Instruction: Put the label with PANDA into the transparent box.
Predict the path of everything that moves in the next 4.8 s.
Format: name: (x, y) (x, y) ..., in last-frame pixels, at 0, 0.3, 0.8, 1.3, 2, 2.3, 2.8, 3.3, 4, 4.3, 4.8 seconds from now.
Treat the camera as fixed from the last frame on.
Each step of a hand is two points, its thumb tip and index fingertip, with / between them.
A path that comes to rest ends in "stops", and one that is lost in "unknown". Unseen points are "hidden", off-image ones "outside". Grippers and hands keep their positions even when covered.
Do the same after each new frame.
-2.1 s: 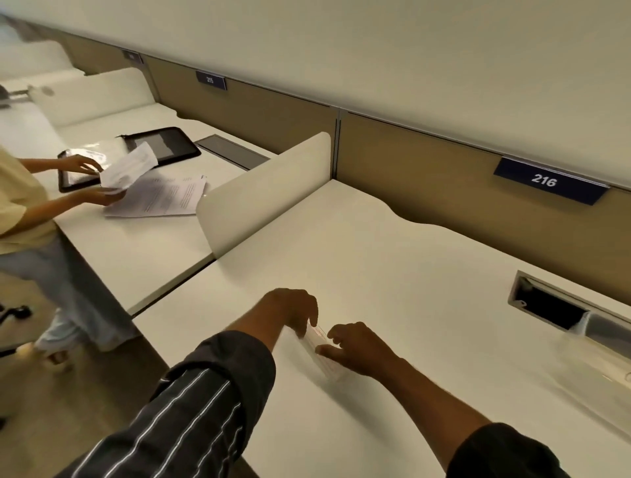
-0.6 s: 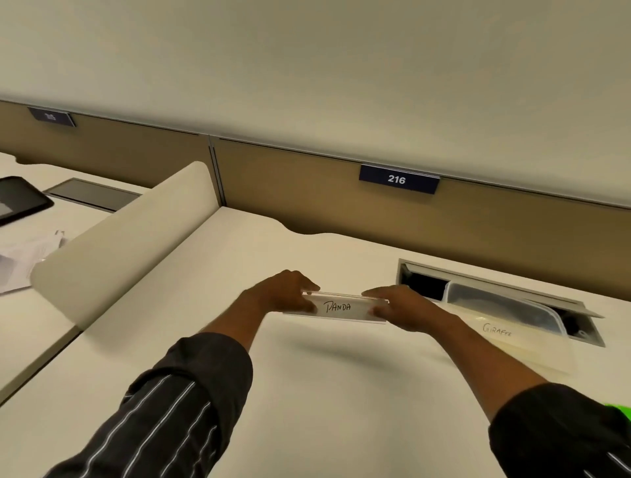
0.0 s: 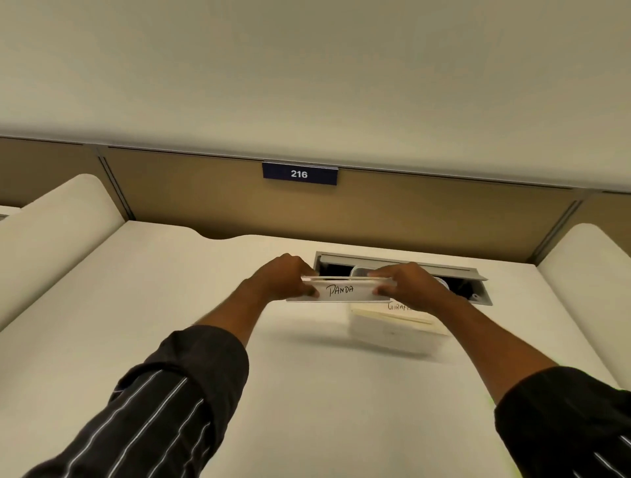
PANDA name label: (341, 290) (397, 284) (402, 290) (397, 300) (397, 304) (396, 304) (369, 383) stops
transparent plastic box: (396, 320) (396, 320) (396, 320) (396, 320) (396, 320) (396, 320) (403, 312) (398, 310) (389, 335) (386, 361) (382, 398)
left hand: (316, 295)/(317, 276) (372, 287)/(368, 268) (380, 287)/(377, 277) (376, 294)/(374, 284) (372, 295)/(377, 284) (377, 292)/(383, 276) (366, 275)/(364, 266) (347, 288)/(346, 285) (328, 312)/(330, 312) (320, 337)/(323, 336) (310, 374)/(313, 369)
right hand: (375, 292)/(369, 276) (428, 287)/(423, 273) (430, 295)/(425, 284) (421, 301)/(422, 290) (420, 300)/(423, 295) (421, 302)/(422, 296) (446, 288)/(453, 291) (451, 309)/(453, 305) (452, 330)/(451, 327) (455, 360)/(453, 353) (456, 397)/(455, 396)

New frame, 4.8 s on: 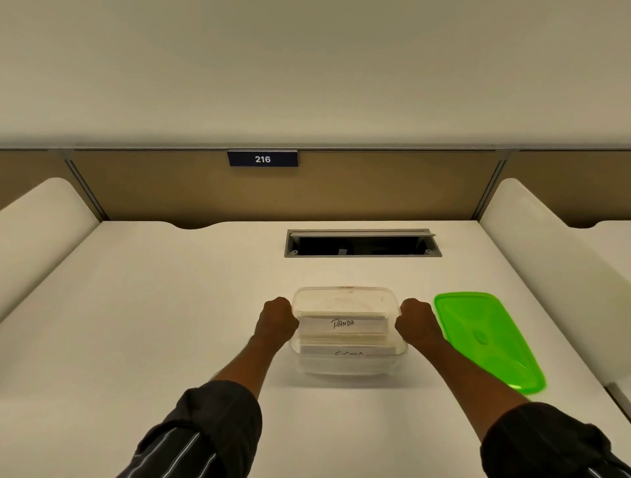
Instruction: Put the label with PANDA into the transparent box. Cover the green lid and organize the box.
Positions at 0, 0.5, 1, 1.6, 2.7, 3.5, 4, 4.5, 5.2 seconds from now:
green plastic lid: (487, 339) (487, 339) (487, 339) (492, 338) (480, 250) (364, 293) (354, 319) (349, 321) (347, 321)
left hand: (288, 321)/(290, 316) (314, 302)/(304, 294) (400, 282)/(397, 270) (458, 311)/(439, 310) (513, 272)/(497, 248) (313, 254)/(311, 278) (303, 283)/(302, 303) (299, 285)/(295, 304) (301, 290)/(299, 289)
right hand: (407, 321)/(405, 319) (402, 311)/(416, 312) (456, 306)/(465, 304) (509, 325)/(514, 325) (516, 243)/(499, 236) (406, 273)/(397, 264) (398, 298)/(389, 289) stops

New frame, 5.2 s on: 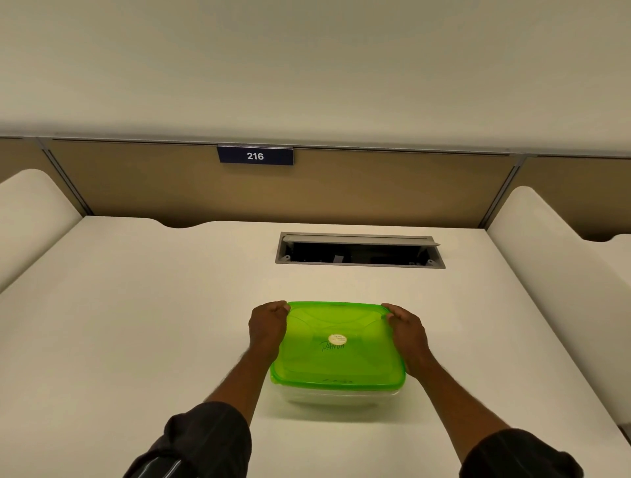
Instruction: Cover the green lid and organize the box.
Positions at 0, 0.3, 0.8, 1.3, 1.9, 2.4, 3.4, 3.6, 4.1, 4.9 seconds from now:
transparent plastic box: (337, 394) (337, 394) (337, 396) (340, 388) (341, 389) (342, 391) (342, 371) (343, 374) stops
green plastic lid: (337, 344) (337, 344) (337, 344) (340, 338) (340, 337) (338, 337) (335, 320) stops
left hand: (288, 306)/(286, 304) (284, 305)/(285, 302) (284, 303)/(281, 328) (293, 312)/(280, 353) (284, 322)/(285, 357) (285, 327)/(286, 357) (281, 331)/(289, 338) (280, 332)/(287, 338) (275, 335)/(287, 341) (285, 313)/(275, 325)
right hand: (391, 317)/(381, 306) (392, 318)/(382, 306) (392, 312)/(378, 309) (394, 308)/(384, 310) (395, 305)/(391, 326) (395, 305)/(390, 325) (379, 310)/(381, 333) (382, 315)/(383, 345) (383, 318)/(386, 351) (390, 315)/(392, 340)

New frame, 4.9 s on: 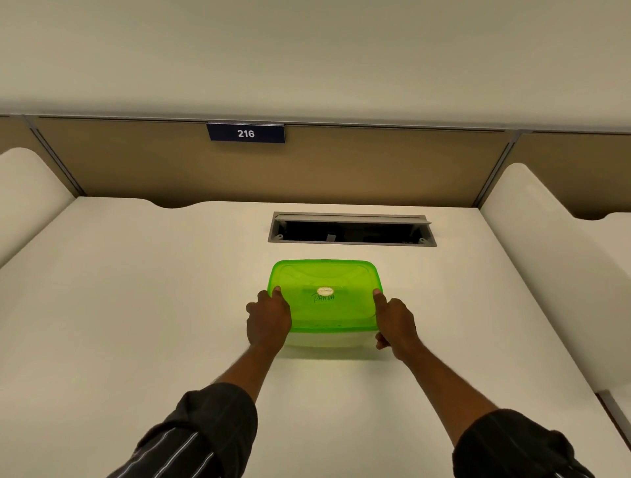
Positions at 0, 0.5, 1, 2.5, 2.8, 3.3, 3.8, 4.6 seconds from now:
transparent plastic box: (329, 339) (343, 341) (343, 341) (328, 338) stops
left hand: (274, 288)/(266, 300) (294, 288)/(269, 299) (349, 313)/(320, 282) (279, 280)/(269, 285) (275, 280)/(270, 287) (285, 249)/(279, 266) (289, 255)/(283, 265) (308, 257)/(303, 258)
right hand: (378, 289)/(379, 313) (378, 298)/(379, 307) (378, 298)/(376, 303) (376, 270)/(383, 285) (375, 271)/(385, 287) (371, 242)/(372, 264) (370, 258)/(370, 256) (323, 257)/(333, 258)

